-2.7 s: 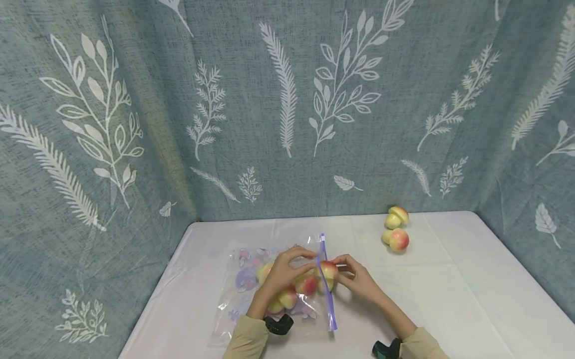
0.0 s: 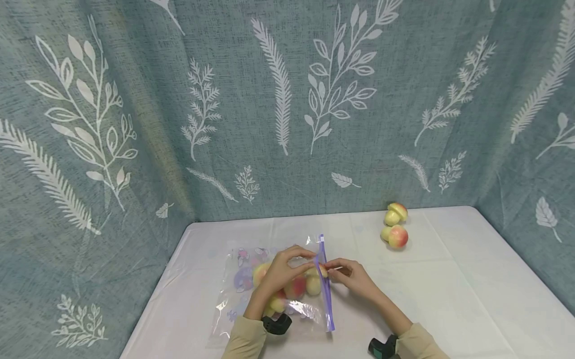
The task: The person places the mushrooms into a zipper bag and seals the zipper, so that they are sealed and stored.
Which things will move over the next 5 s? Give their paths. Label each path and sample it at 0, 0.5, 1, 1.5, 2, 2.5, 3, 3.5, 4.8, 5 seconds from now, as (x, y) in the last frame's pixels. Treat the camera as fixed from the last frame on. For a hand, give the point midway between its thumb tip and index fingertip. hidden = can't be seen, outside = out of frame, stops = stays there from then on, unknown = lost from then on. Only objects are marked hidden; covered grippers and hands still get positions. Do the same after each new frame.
right hand: (316, 266) (313, 267) (312, 267) (311, 269) (310, 269) (315, 268) (322, 264) (330, 260) (347, 244) (351, 241)

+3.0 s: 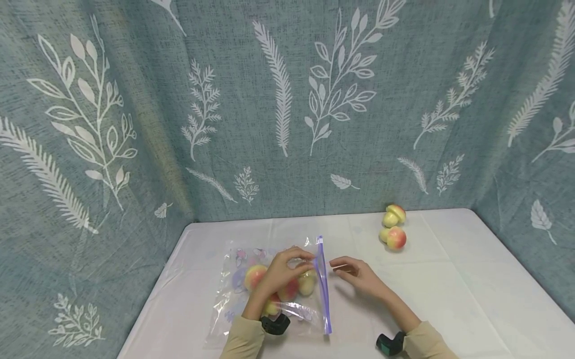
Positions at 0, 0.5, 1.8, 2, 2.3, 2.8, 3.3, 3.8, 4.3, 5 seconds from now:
right hand: (321, 265) (329, 261) (346, 245) (349, 242) (354, 238) (362, 234) (369, 232) (375, 229) (380, 230) (383, 231)

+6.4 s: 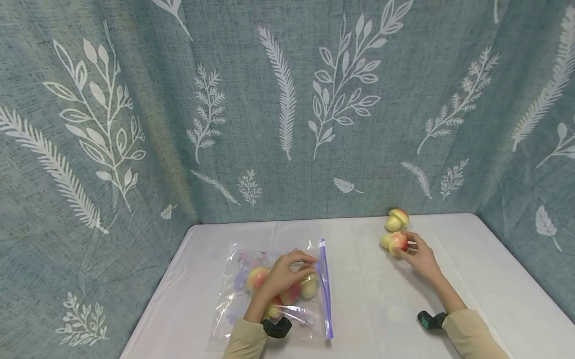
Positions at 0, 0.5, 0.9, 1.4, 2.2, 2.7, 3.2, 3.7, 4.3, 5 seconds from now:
yellow and red toy mushroom: (394, 243) (388, 244) (379, 246) (371, 250) (362, 258) (356, 263) (353, 268) (349, 273) (343, 282) (335, 288)
right hand: (384, 238) (377, 239) (368, 240) (361, 245) (351, 252) (347, 258) (344, 264) (340, 268) (333, 274) (326, 280)

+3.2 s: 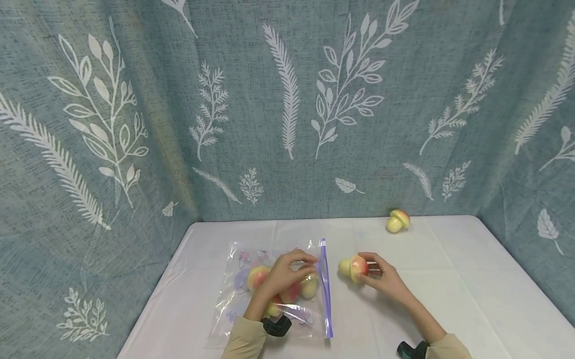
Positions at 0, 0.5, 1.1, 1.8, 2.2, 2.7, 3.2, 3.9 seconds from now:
yellow and red toy mushroom: (354, 268) (350, 272) (344, 281) (336, 287) (332, 288) (328, 288) (325, 288) (320, 293)
right hand: (345, 263) (341, 268) (334, 274) (327, 280) (323, 281) (319, 282) stops

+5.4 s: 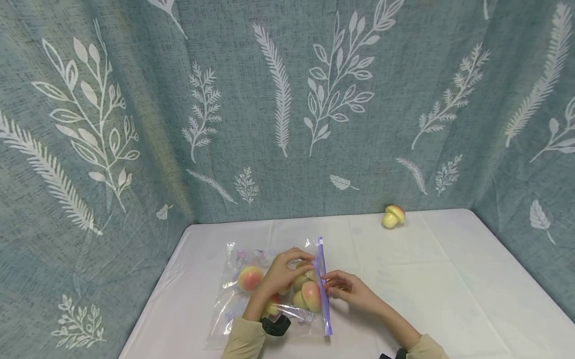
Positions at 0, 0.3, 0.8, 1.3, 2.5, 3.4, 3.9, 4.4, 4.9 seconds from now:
right hand: (314, 280) (315, 280) (319, 277) (324, 272) (343, 253) (358, 247) (364, 241) (369, 236) (373, 229)

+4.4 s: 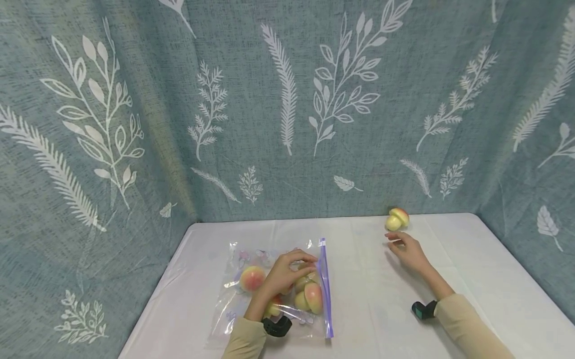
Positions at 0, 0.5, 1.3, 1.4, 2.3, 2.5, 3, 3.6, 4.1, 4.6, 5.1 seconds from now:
right hand: (373, 237) (377, 231) (383, 221) (384, 220) stops

